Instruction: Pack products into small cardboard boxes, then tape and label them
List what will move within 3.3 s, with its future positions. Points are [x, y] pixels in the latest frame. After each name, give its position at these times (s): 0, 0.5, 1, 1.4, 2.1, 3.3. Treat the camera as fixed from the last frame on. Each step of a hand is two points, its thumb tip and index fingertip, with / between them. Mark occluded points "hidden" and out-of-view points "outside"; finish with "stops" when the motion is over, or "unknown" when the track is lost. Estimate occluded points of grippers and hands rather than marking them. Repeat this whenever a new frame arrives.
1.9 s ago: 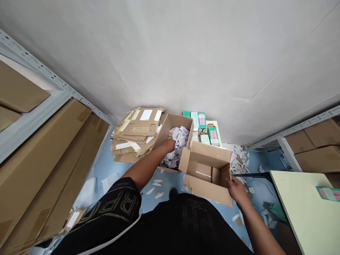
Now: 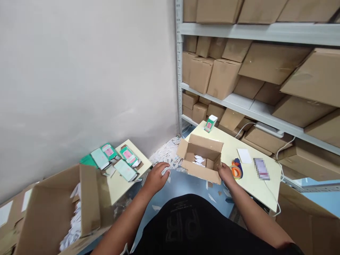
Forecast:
small cardboard box: [202, 158] [209, 149] [215, 141] stops
green product carton: [210, 124] [210, 124] [211, 118] [209, 119] [217, 140] [215, 140]
blue and orange tape dispenser: [236, 169] [236, 169] [231, 163] [231, 165] [236, 171] [236, 171]
left hand: [168, 169]/[170, 166] [196, 138]/[196, 138] [215, 116]/[212, 113] [212, 115]/[210, 113] [211, 130]/[208, 128] [205, 136]/[202, 134]

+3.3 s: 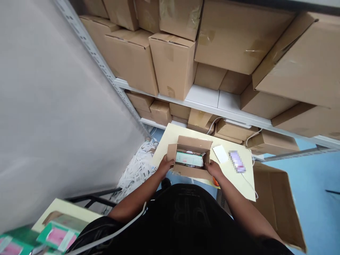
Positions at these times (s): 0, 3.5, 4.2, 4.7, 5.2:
small cardboard box: [190, 157] outside [168, 222] [184, 168] [183, 155]
crumpled white paper wad: hidden [120, 231] [182, 154] stops
left hand: [176, 159]/[172, 154] outside outside/[133, 233] [166, 177]/[166, 164] [169, 155]/[173, 152]
right hand: [205, 161]/[206, 163] outside [194, 212]/[193, 215] [202, 175]/[200, 178] unknown

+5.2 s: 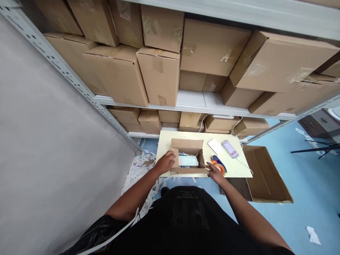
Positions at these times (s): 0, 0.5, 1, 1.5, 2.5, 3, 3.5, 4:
blue and orange tape dispenser: [218, 166] [218, 166] [215, 161] [217, 163] [190, 155] [196, 153] [194, 156] [192, 154]
left hand: [174, 160]/[177, 156] [171, 143]/[170, 139] [179, 157]/[180, 152] [183, 153]/[183, 152] [174, 155]/[176, 157] [166, 156]/[168, 158] [172, 157]/[172, 148] [181, 159]/[179, 149]

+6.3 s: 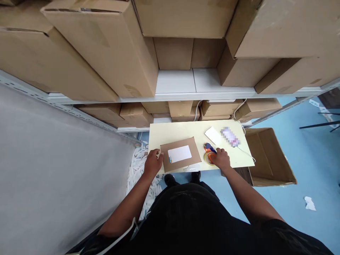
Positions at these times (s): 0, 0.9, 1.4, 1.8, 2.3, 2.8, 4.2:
small cardboard box: [180, 154] [180, 154] [180, 154] [180, 154] [180, 155] [172, 161] [176, 150]
blue and orange tape dispenser: [210, 153] [216, 157] [215, 162] [211, 175] [197, 175] [191, 152] [203, 156]
left hand: [163, 153]/[162, 152] [214, 143]/[211, 149] [211, 152]/[210, 153] [204, 147]/[203, 145] [194, 142]/[192, 137] [173, 184]/[176, 160] [177, 163]/[172, 148]
right hand: [211, 154]/[214, 150] [222, 160]/[219, 151] [220, 166]/[219, 157] [217, 180]/[214, 172] [203, 180]/[200, 173] [195, 156]/[194, 151] [205, 161]/[206, 157]

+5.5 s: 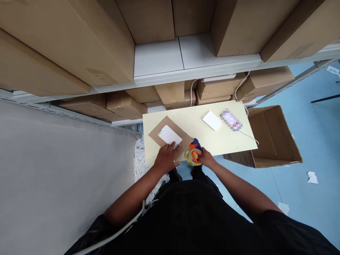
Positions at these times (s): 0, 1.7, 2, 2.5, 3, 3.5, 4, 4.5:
blue and orange tape dispenser: [194, 152] [216, 151] [211, 129] [199, 95] [182, 52] stops
left hand: [181, 161]/[179, 143] [182, 149]/[178, 135] [186, 148]/[180, 136] [156, 155]/[150, 143] [156, 153]/[155, 143] [151, 145]/[152, 148] [148, 134]/[151, 138] [216, 129]/[214, 129]
right hand: [198, 157]/[197, 151] [219, 151]/[216, 147] [216, 131]/[214, 127] unknown

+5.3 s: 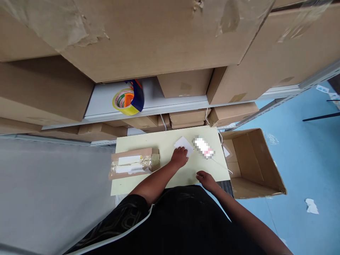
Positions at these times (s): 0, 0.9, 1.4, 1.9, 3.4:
white shipping label: [184, 146] [186, 147] [189, 153] [194, 162] [188, 162]
left hand: [188, 157]/[186, 153] [178, 143]/[177, 143] [190, 160]/[188, 161] [184, 150]/[187, 142] [172, 149]/[176, 153]
right hand: [197, 176]/[196, 175] [193, 175]/[192, 175] [193, 156]/[192, 161] [199, 166]/[197, 169] [189, 158]/[192, 160]

